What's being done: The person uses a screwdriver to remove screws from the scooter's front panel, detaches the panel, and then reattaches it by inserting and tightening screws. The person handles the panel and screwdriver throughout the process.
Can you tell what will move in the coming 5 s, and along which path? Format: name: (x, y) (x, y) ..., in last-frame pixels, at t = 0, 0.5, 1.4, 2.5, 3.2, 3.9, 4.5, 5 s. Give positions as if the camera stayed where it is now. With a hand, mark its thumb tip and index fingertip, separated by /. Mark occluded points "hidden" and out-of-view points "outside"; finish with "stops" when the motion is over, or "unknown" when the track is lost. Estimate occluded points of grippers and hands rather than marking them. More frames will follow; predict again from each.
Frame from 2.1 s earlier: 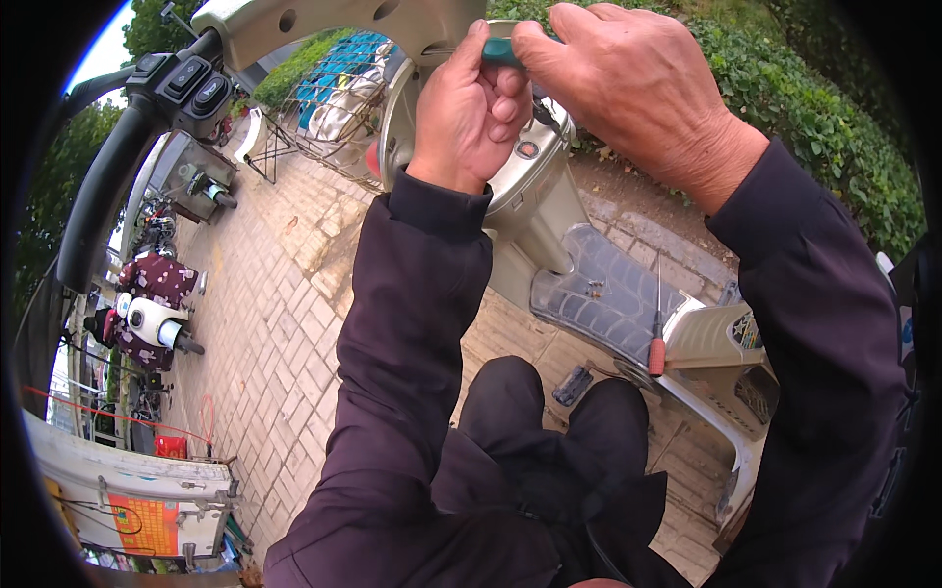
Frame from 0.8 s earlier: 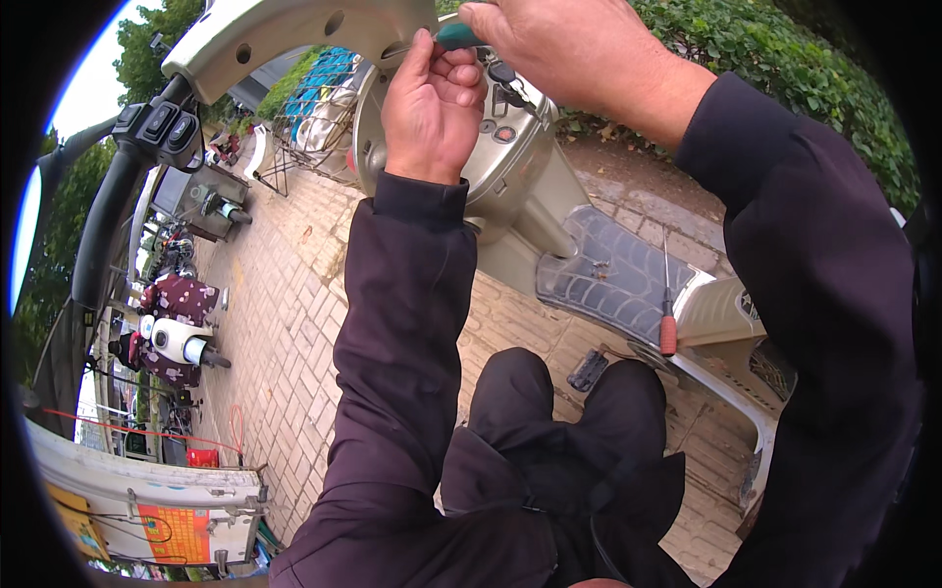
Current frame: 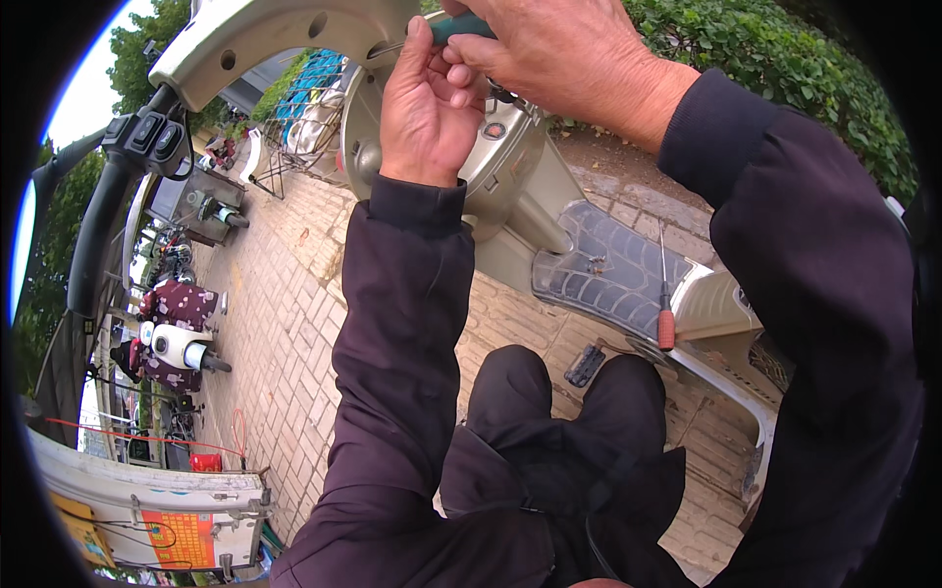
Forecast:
green-handled screwdriver: (439, 31) (437, 28) (434, 33) (433, 33) (443, 40) (441, 44) (444, 42) (406, 62)
left hand: (402, 27)/(435, 41) (406, 26)/(436, 39) (409, 32)/(440, 38) (400, 35)/(442, 28) (407, 43)/(442, 42) (408, 45)/(440, 41) (414, 33)/(443, 43) (379, 30)/(425, 55)
right hand: (468, 24)/outside (469, 23)/outside (471, 19)/outside (466, 37)/(469, 3) (473, 49)/(481, 31) (468, 51)/(483, 33) outside/(457, 52) (425, 81)/(440, 48)

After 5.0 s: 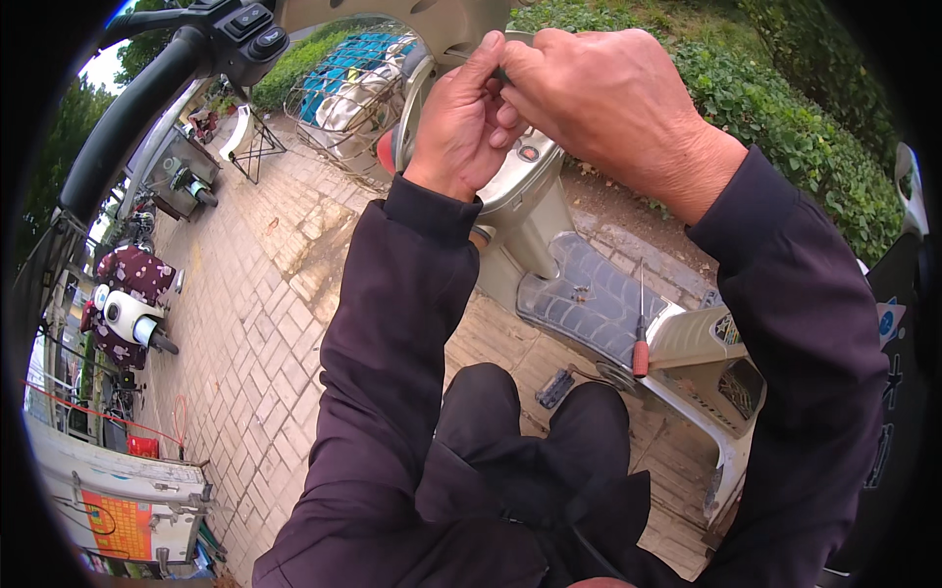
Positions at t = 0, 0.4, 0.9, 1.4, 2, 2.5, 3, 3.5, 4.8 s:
green-handled screwdriver: (502, 71) (540, 73) (536, 65) (539, 58) (538, 57) (547, 51) stops
left hand: (482, 31)/(515, 70) (519, 37)/(546, 72) (516, 34)/(535, 75) (518, 36)/(538, 67) (518, 34)/(539, 61) (531, 35)/(549, 72) (533, 34)/(538, 71) (526, 37)/(546, 66) (520, 32)/(531, 55)
right hand: (519, 94)/(542, 70) (571, 46)/(570, 106) (560, 74)/(578, 60) (554, 69)/(579, 71) (554, 74)/(581, 51) (552, 81)/(588, 51) (544, 64)/(577, 53) (556, 67)/(572, 47) (568, 54)/(604, 46)

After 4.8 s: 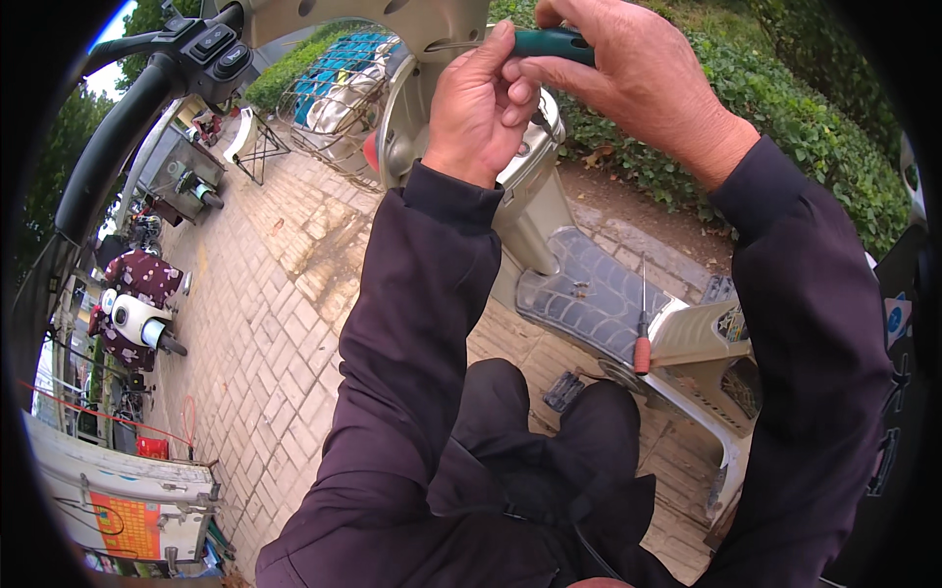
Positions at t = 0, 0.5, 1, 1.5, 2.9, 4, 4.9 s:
green-handled screwdriver: (523, 41) (526, 43) (528, 43) (533, 51) (527, 36) (542, 138) (509, 104)
left hand: (499, 25)/(512, 47) (505, 28)/(520, 54) (507, 30)/(524, 49) (515, 31)/(536, 51) (520, 85)/(541, 86) (426, 57)/(418, 34) (428, 71)/(434, 33)
right hand: (545, 44)/(584, 33) (522, 34)/(566, 37) (554, 45)/(574, 36) (548, 57)/(574, 42) (579, 34)/(585, 17) (583, 139)/(586, 113) (496, 113)/(524, 146)

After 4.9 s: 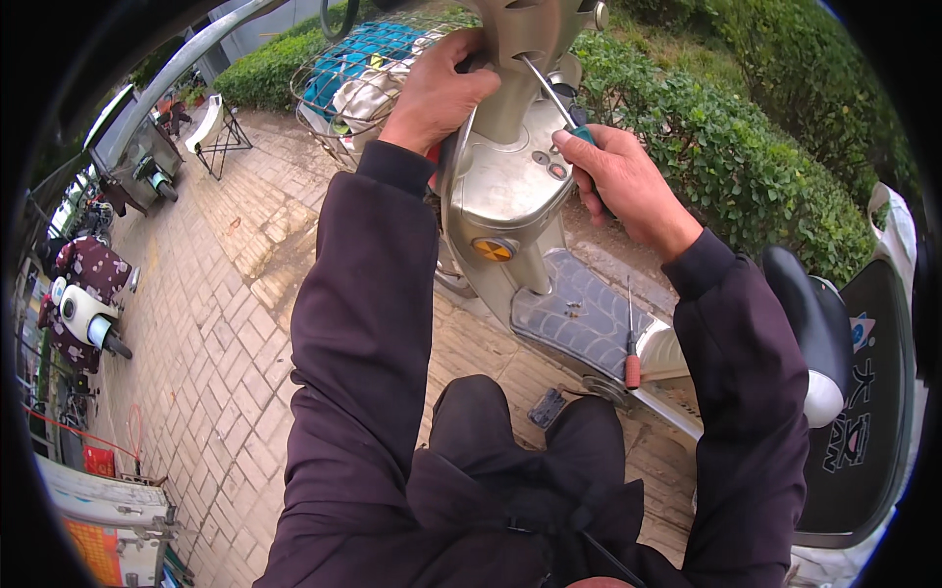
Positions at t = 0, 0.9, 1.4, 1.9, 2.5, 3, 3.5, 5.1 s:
green-handled screwdriver: (575, 129) (534, 120) (537, 127) (580, 197) (571, 331) (530, 404) (522, 407) (613, 110)
left hand: (494, 77)/(500, 39) (493, 77)/(495, 42) (492, 78)/(499, 45) (486, 77)/(496, 43) (465, 79)/(473, 37) (454, 76)/(455, 30) (476, 59)/(462, 50) (486, 67)/(486, 45)
right hand: (565, 136)/(579, 171) (536, 109)/(526, 147) (540, 106)/(526, 146) (565, 195)/(572, 224) (562, 331)/(554, 340) (528, 414)/(528, 397) (522, 416)/(525, 407) (634, 133)/(629, 115)

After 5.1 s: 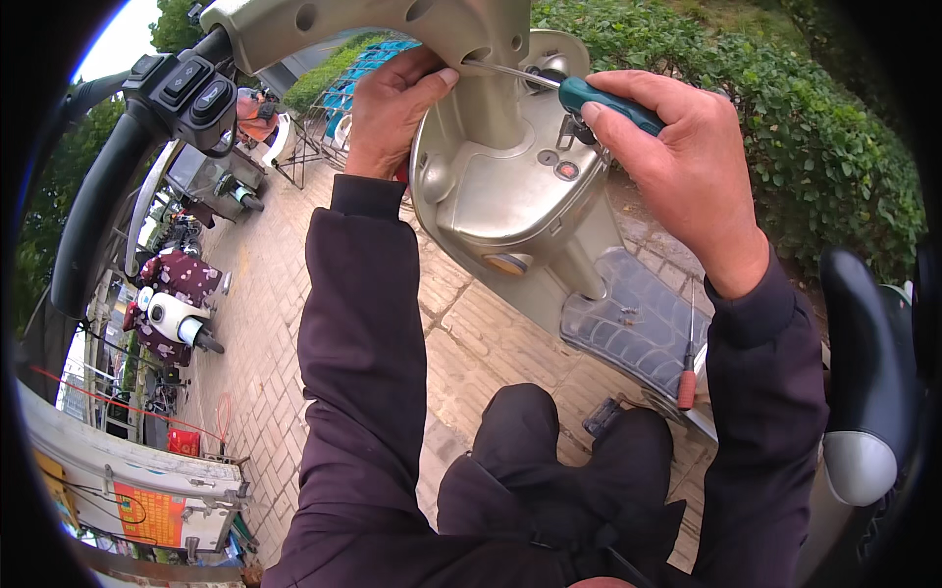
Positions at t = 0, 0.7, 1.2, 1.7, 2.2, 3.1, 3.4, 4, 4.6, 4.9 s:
green-handled screwdriver: (571, 91) (545, 46) (549, 42) (571, 50) (555, 54) (554, 55) (562, 58) (626, 58) (595, 63) (561, 56)
left hand: (451, 75)/(452, 50) (451, 70)/(454, 45) (456, 61)/(463, 34) (456, 61)/(467, 41) (453, 59)/(460, 40) (450, 54)/(457, 38) (439, 54)/(448, 39) (421, 56)/(432, 41) stops
right hand: (602, 114)/(600, 92) (587, 43)/(599, 50) (578, 39)/(579, 25) (595, 40)/(598, 63) (573, 71)/(534, 19) (577, 60)/(537, 21) (587, 58)/(566, 71) (709, 92)/(674, 98) (665, 73)/(643, 87) (654, 105)/(650, 92)

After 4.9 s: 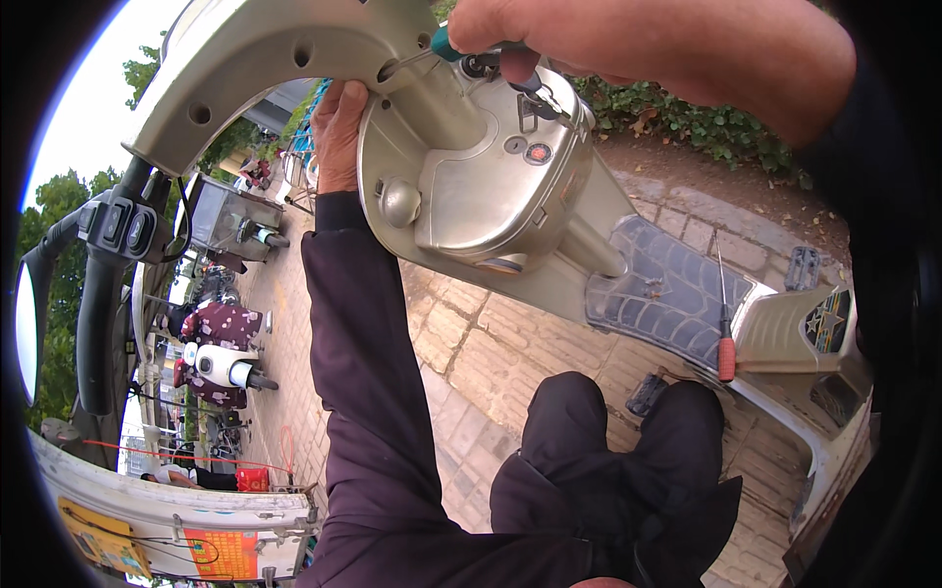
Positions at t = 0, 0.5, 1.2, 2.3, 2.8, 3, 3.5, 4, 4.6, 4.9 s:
green-handled screwdriver: (443, 44) (440, 72) (428, 68) (446, 52) (465, 45) (473, 41) (469, 39) (459, 36) (470, 45) (460, 39)
left hand: (352, 83)/(369, 61) (354, 81)/(373, 58) (361, 77)/(373, 59) (329, 89)/(344, 76) (430, 38)/(463, 43) (431, 38)/(463, 36) (424, 37)/(466, 40) (426, 24)/(480, 26) (445, 21)/(498, 31) (441, 22)/(486, 23)
right hand: (573, 57)/(568, 44) (514, 71)/(532, 75) (515, 68)/(526, 56) (517, 53)/(454, 30) (489, 59)/(465, 31) (496, 10)/(552, 51) outside/(575, 40) (514, 17)/(568, 40) (499, 11)/(546, 34) (494, 31)/(548, 28)

